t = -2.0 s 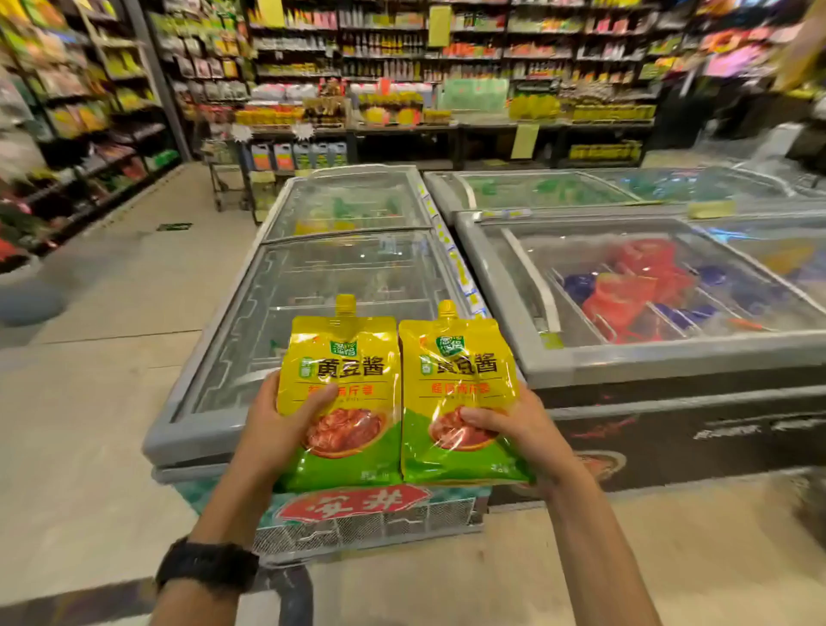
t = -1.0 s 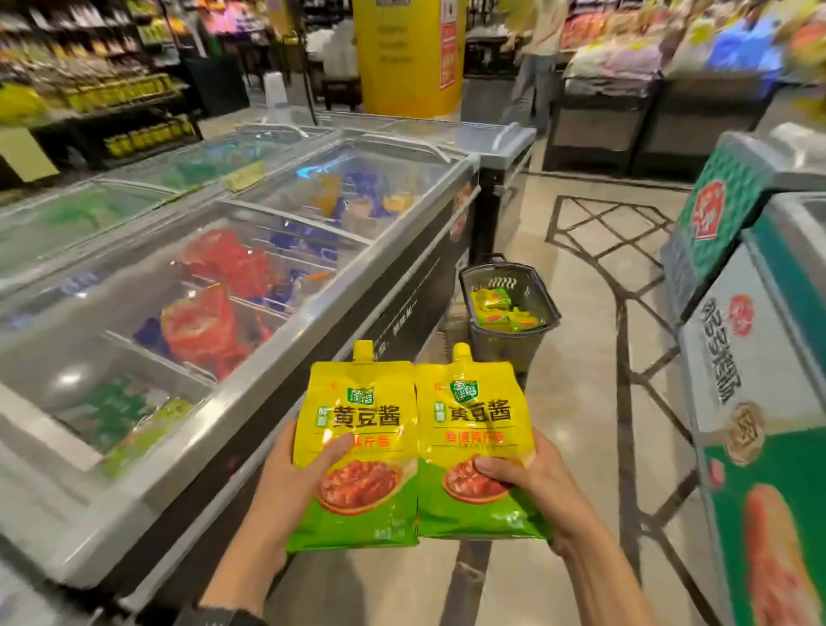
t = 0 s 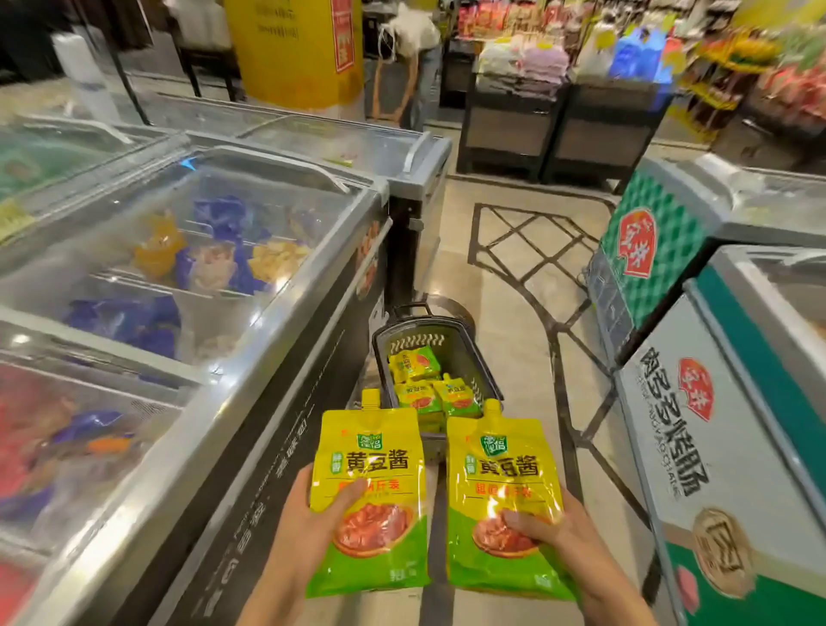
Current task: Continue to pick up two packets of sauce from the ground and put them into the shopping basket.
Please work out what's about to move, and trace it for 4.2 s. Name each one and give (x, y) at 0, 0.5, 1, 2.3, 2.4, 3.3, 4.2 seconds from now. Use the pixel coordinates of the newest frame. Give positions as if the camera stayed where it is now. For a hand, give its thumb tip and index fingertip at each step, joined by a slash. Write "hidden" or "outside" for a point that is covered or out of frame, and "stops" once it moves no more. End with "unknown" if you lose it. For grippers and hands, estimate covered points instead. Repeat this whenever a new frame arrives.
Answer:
yellow-green soybean paste pouch: (369, 498) (386, 356) (411, 366) (419, 401) (418, 399) (418, 399) hidden
yellow-green soybean paste pouch: (507, 503) (484, 397) (465, 384) (450, 392) (450, 393) (461, 318) hidden
left hand: (364, 483)/(343, 461) (383, 336)/(370, 336) (410, 347)/(401, 346) (422, 359)/(422, 362) (417, 359)/(416, 356) (399, 293)/(378, 281) outside
right hand: (497, 538)/(505, 481) (481, 396)/(483, 378) (464, 376)/(465, 367) (450, 380)/(447, 366) (453, 380)/(450, 365) (429, 299)/(424, 274) outside

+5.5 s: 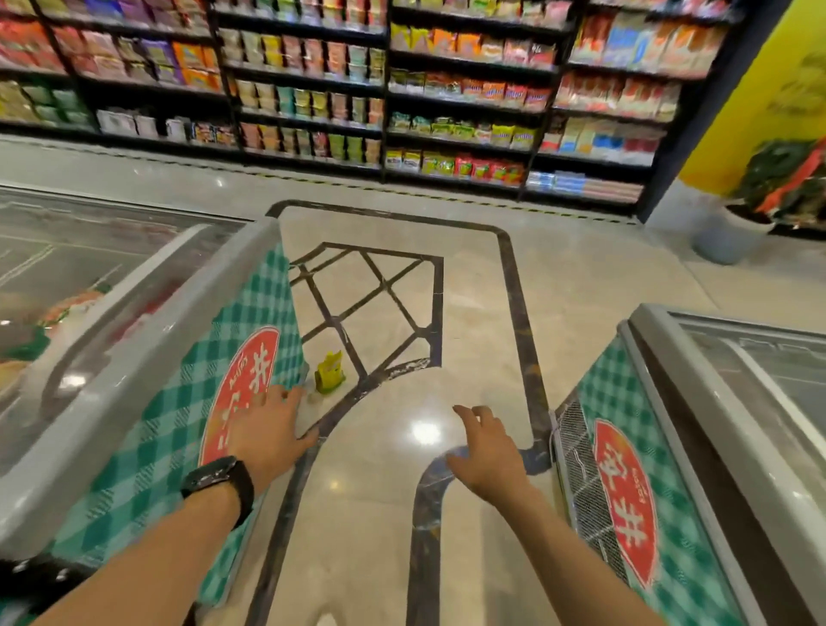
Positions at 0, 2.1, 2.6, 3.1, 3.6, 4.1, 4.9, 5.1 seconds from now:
yellow-green soybean paste pouch: (329, 373) (331, 378) (368, 387) (380, 386) (384, 388) (387, 388) (390, 382) (402, 355)
left hand: (321, 423)/(303, 384) (329, 369)/(326, 365) (366, 373)/(364, 375) (375, 370)/(375, 368) (382, 376)/(378, 378) (386, 382)/(388, 378) (387, 370)/(381, 373) (401, 353)/(391, 347)
right hand: (445, 450)/(456, 403) (391, 377)/(392, 362) (391, 387)/(395, 370) (394, 383)/(390, 386) (395, 394)/(392, 385) (391, 391)/(390, 383) (392, 382)/(393, 379) (406, 353)/(409, 349)

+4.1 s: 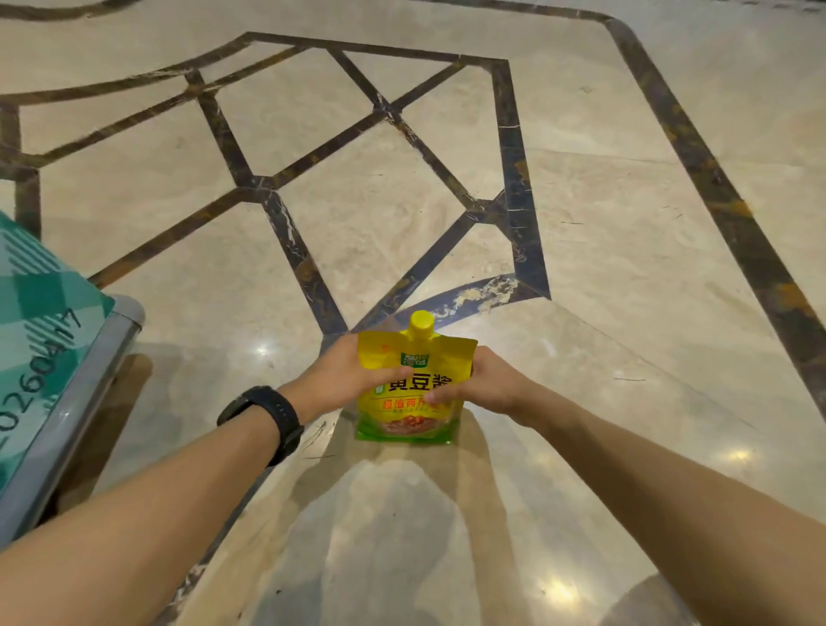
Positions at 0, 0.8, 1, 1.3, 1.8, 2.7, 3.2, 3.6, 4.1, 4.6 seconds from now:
yellow-green soybean paste pouch: (412, 387) (421, 380) (497, 312) hidden hidden hidden hidden hidden hidden hidden
left hand: (409, 369)/(413, 351) (414, 332)/(389, 338) (569, 236)/(448, 203) unknown
right hand: (426, 398)/(420, 364) (433, 378)/(433, 358) (611, 237)/(590, 209) unknown

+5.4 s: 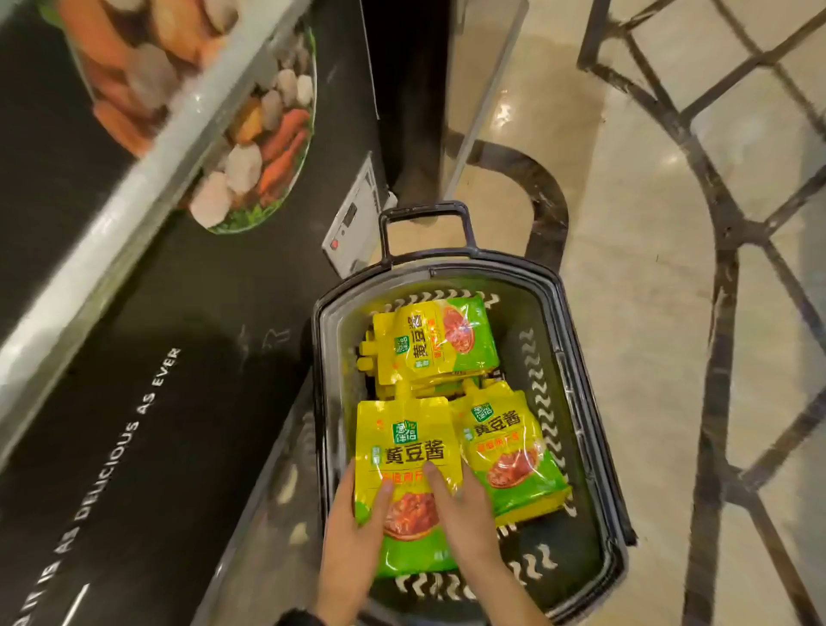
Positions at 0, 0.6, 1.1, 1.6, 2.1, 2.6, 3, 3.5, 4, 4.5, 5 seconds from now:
yellow-green soybean paste pouch: (506, 449) (506, 449) (506, 449) (506, 449) (506, 449) (506, 449) (506, 449) (463, 326) (459, 319) (466, 301) (466, 301)
yellow-green soybean paste pouch: (409, 480) (382, 275) stops
dark plastic shopping basket: (465, 445) (465, 445) (450, 411) (415, 338) (415, 325) (439, 273) stops
left hand: (387, 483)/(364, 453) (355, 485)/(314, 436) (336, 410)/(315, 382) (343, 323)/(348, 286) (358, 326)/(358, 307) (380, 281)/(372, 252) (402, 274)/(370, 275) (447, 327)/(424, 331) (435, 343)/(393, 333) (435, 286)/(396, 262) (460, 306)/(432, 283)
right hand: (422, 460)/(445, 450) (523, 439)/(547, 382) (549, 403)/(573, 356) (513, 353)/(546, 318) (515, 343)/(547, 310) (526, 289)/(558, 255) (442, 206)/(421, 184) (467, 291)/(460, 274) (467, 267)/(442, 250) (453, 246)/(428, 228) (450, 241)/(423, 227)

